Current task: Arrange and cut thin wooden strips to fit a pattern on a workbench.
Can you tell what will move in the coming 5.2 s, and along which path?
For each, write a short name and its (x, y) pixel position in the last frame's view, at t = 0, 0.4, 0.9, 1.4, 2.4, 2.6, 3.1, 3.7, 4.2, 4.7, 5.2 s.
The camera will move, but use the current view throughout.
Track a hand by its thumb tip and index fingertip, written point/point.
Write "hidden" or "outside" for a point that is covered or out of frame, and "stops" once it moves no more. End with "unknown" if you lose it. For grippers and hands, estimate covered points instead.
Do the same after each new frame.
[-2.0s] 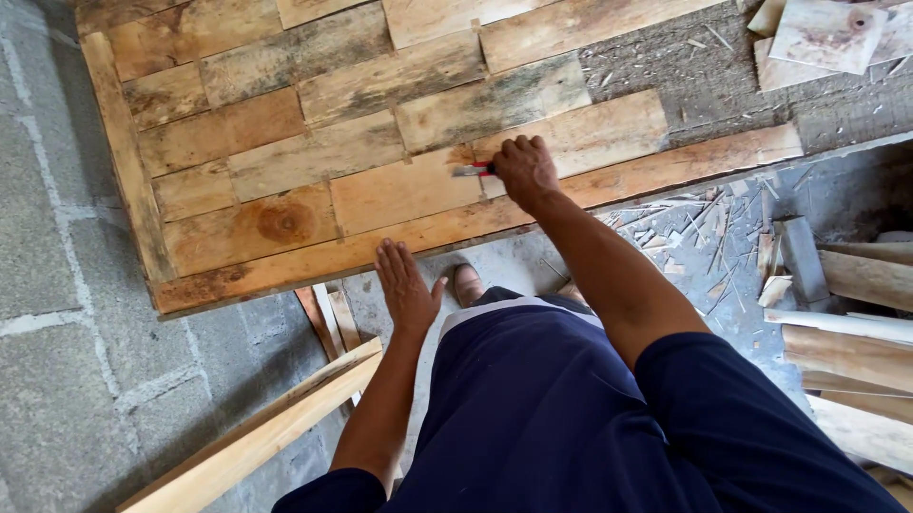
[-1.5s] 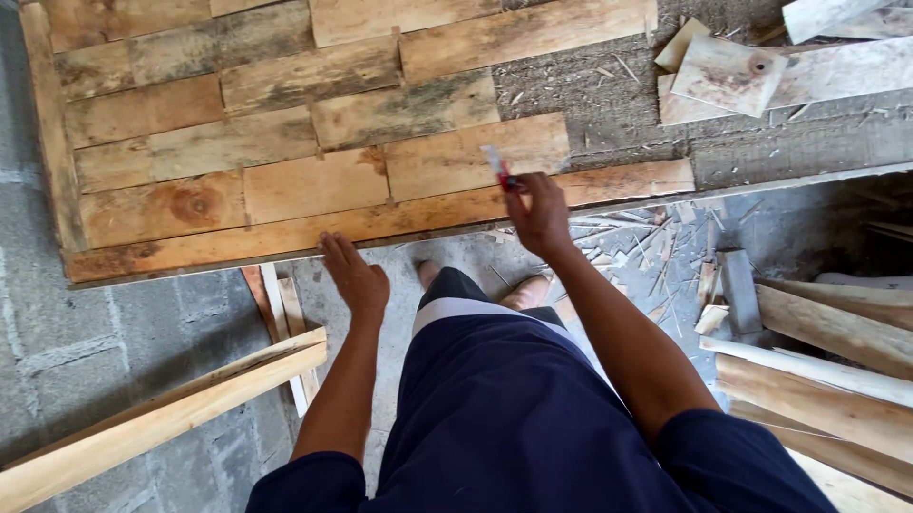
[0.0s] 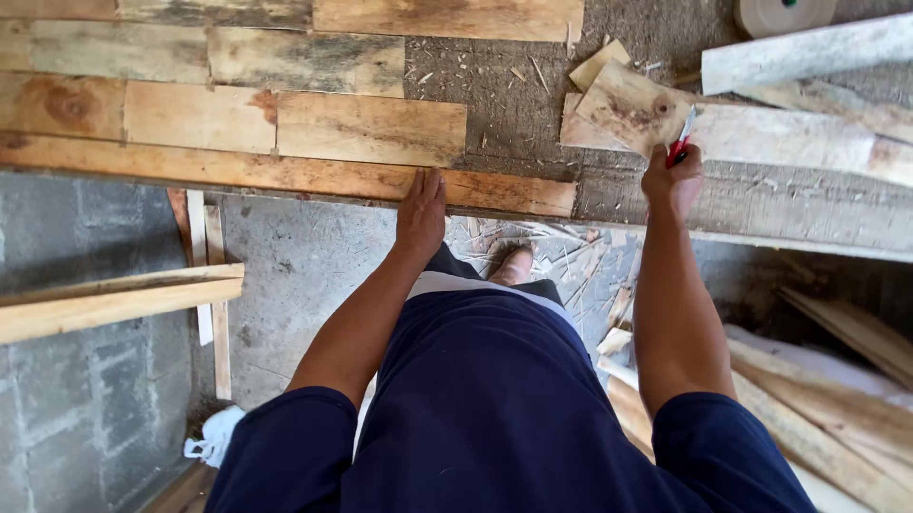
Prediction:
red utility knife: (679, 145) (677, 153) (623, 135) (538, 104) (523, 97) (525, 97) (526, 91) (525, 90) (524, 92) (552, 110) (662, 131)
short wood piece with a dark knot: (633, 108) (637, 105) (559, 96) (477, 81) (462, 75) (461, 77) (463, 75) (462, 76) (461, 76) (466, 53) (466, 53)
left hand: (437, 199)/(440, 177) (442, 202)/(441, 176) (443, 185)/(445, 181) (442, 175)/(435, 123) (445, 181)/(436, 116) (441, 179)/(436, 117) (454, 185)/(436, 116) (455, 186)/(437, 118) (452, 185)/(436, 118) (450, 177)/(438, 125) (456, 174)/(449, 142)
right hand: (660, 145)/(674, 150) (655, 140)/(667, 149) (599, 130)/(608, 129) (518, 108)/(527, 105) (503, 107)/(514, 107) (509, 102)/(518, 113) (509, 100)/(518, 108) (506, 101)/(518, 109) (502, 101)/(517, 109) (541, 122)/(553, 113) (666, 143)/(688, 80)

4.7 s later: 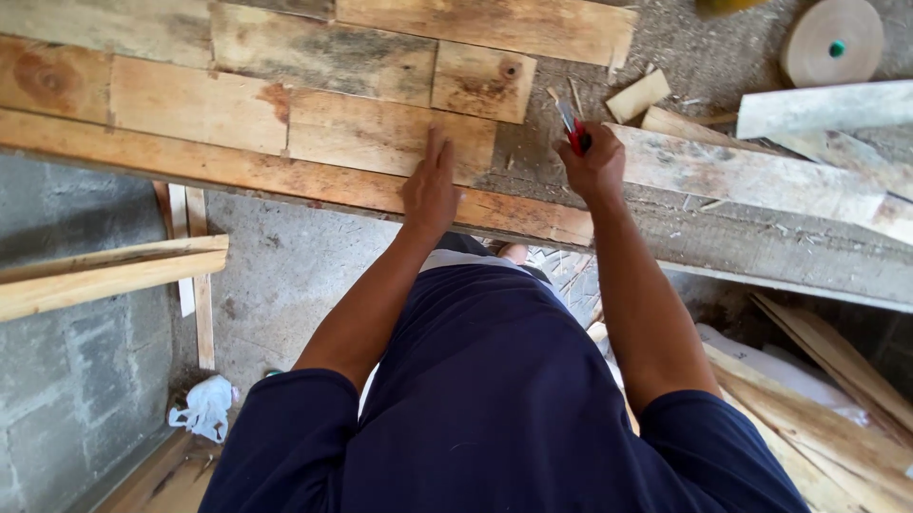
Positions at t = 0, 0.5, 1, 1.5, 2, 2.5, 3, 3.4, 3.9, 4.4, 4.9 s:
red utility knife: (573, 133) (684, 162) (687, 169) (666, 263) (755, 184) (858, 125) (778, 167) (779, 180) (750, 228) (786, 255) (790, 266)
wide pale wood strip: (739, 174) (757, 157) (774, 167) (760, 272) outside outside outside stops
long narrow pale wood strip: (893, 218) (893, 218) (893, 218) (893, 218) (893, 218) (893, 218) (900, 211) (897, 225) (881, 250) (857, 251) (834, 255)
left hand: (457, 193)/(449, 139) (464, 194)/(460, 161) (466, 204)/(459, 172) (460, 204)/(457, 180) (454, 203)/(452, 179) (571, 211)/(562, 183) (622, 205)/(620, 167) (624, 195)/(613, 153) (605, 176)/(606, 170) (583, 197)/(582, 195) (572, 197)/(576, 193)
right hand: (560, 143)/(574, 134) (687, 174)/(720, 111) (707, 166)/(719, 132) (681, 252)/(708, 229) (770, 178)/(804, 138) (873, 130)/(908, 78) (768, 178)/(782, 143) (770, 205)/(795, 167) (754, 224)/(781, 206) (778, 255)/(820, 237) (787, 267)/(804, 255)

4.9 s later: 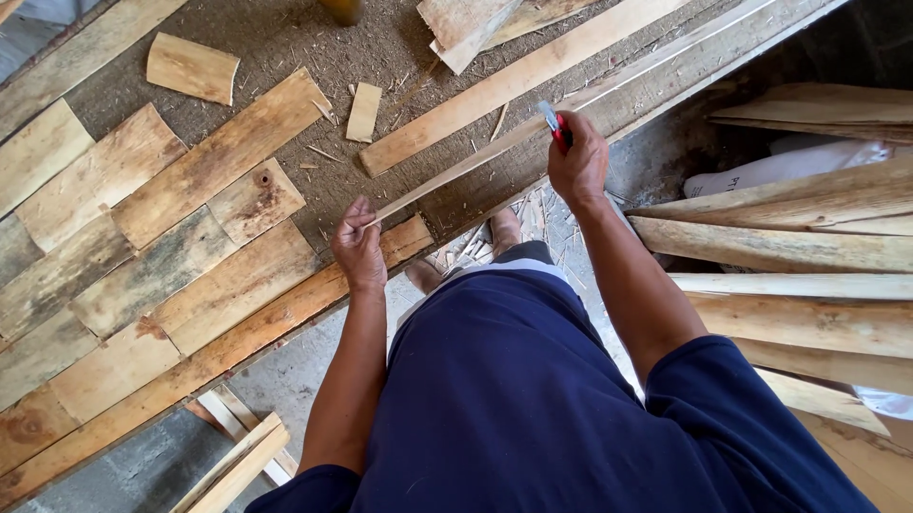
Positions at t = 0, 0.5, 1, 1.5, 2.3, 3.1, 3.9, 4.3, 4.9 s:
red utility knife: (559, 131) (569, 125) (579, 127) (570, 111) (578, 110) (586, 128) (598, 122) (597, 126) (573, 120)
long narrow pale wood strip: (606, 86) (592, 78) (592, 79) (593, 73) (552, 87) (594, 85) (584, 91) (580, 90) (568, 75)
left hand: (377, 220)/(371, 217) (364, 225)/(360, 207) (375, 223)/(363, 206) (371, 220)/(373, 212) (378, 217)/(360, 195) (398, 223)/(384, 201) (412, 209)/(407, 196) (404, 207)/(402, 196) (390, 184)/(382, 178)
right hand: (559, 134)/(558, 116) (553, 129)/(551, 119) (556, 129)/(562, 125) (558, 113)/(558, 104) (564, 114)/(563, 103) (570, 123)/(575, 118) (586, 122)/(593, 115) (577, 124)/(586, 119) (556, 128)/(567, 119)

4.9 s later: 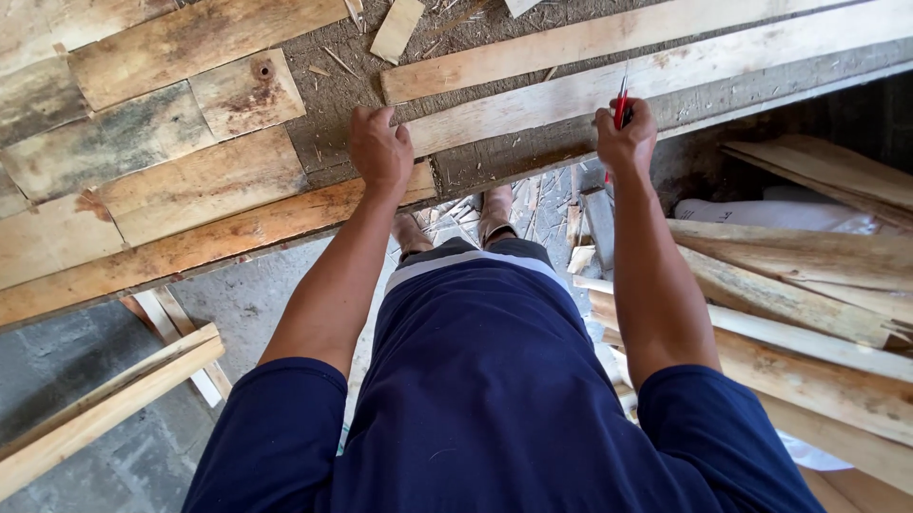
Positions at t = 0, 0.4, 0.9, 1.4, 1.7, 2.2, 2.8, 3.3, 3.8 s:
red utility knife: (619, 111) (602, 117) (593, 102) (596, 100) (597, 100) (623, 107) (602, 99) stops
long narrow pale wood strip: (671, 70) (714, 56) (713, 51) (719, 51) (727, 49) (731, 51) (721, 53) stops
left hand: (402, 125)/(395, 115) (546, 111)/(554, 104) (562, 109)/(566, 91) (564, 109)/(562, 115) (564, 110)/(565, 109) (563, 106)/(563, 104) (563, 109)/(561, 107) (561, 112)/(565, 87) (558, 113)/(564, 83)
right hand: (599, 114)/(614, 107) (597, 132)/(609, 114) (594, 122)/(600, 89) (598, 124)/(604, 87) (601, 123)/(607, 87) (623, 128)/(633, 92) (605, 121)/(611, 83) (601, 125)/(606, 83) (600, 129)/(604, 85)

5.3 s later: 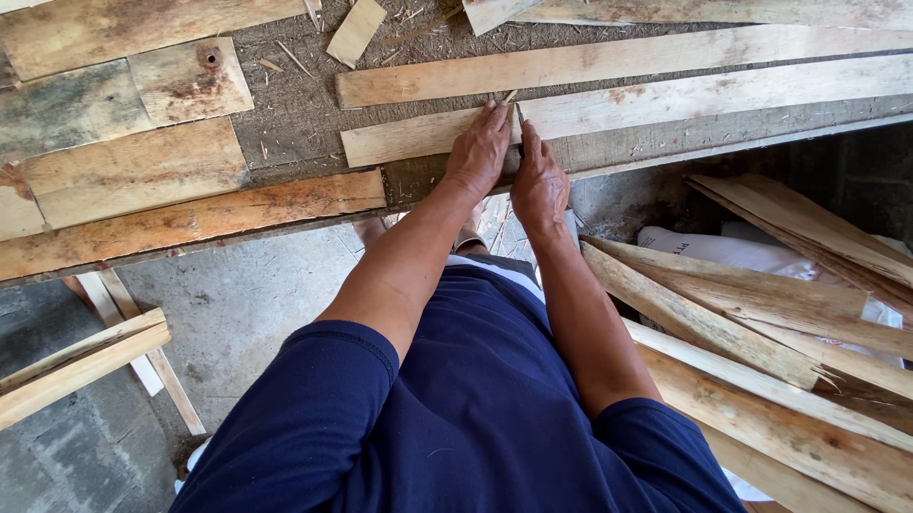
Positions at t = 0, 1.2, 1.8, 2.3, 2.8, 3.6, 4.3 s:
red utility knife: (521, 134) (518, 136) (519, 141) (522, 148) (529, 173) (517, 132) (511, 130)
left hand: (495, 134)/(507, 110) (497, 129)/(503, 111) (507, 123)/(501, 110) (502, 134)/(502, 129) (503, 119)/(501, 115) (500, 126)/(499, 110) (495, 133)/(496, 123)
right hand: (526, 160)/(530, 121) (526, 161)/(526, 123) (526, 170)/(525, 136) (530, 172)/(526, 140) (537, 191)/(532, 164) (519, 156)/(525, 120) (514, 150)/(517, 113)

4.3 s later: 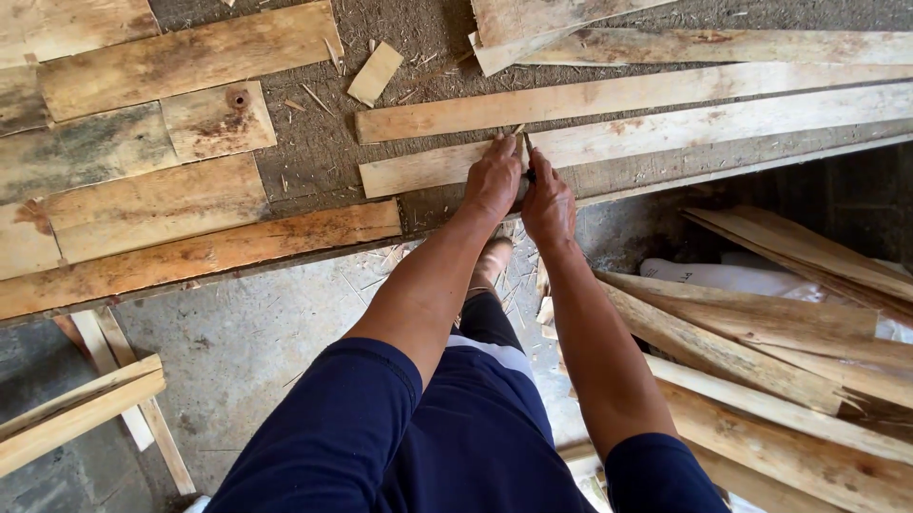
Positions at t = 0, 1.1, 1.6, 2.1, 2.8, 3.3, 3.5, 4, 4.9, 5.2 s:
red utility knife: (529, 160) (534, 166) (540, 184) (548, 200) (536, 162) (536, 161) (537, 160) (528, 179) (547, 192) (543, 187)
long narrow pale wood strip: (651, 134) (658, 136) (661, 132) (659, 134) (652, 132) (653, 134) (646, 137) (629, 133) (657, 122) (653, 123)
left hand: (512, 164)/(512, 155) (508, 171)/(517, 173) (522, 157)/(519, 160) (510, 151)/(518, 146) (512, 160)/(517, 156) (517, 156)/(519, 144) (519, 165)/(520, 146) (507, 163)/(509, 165) (515, 159)/(510, 146) (518, 160)/(508, 144)
right hand: (532, 177)/(534, 144) (544, 179)/(537, 147) (555, 194)/(541, 169) (556, 212)/(548, 188) (542, 176)/(541, 147) (546, 171)/(541, 149) (543, 163)/(536, 150) (538, 195)/(527, 177) (551, 205)/(550, 176) (546, 202)/(546, 172)

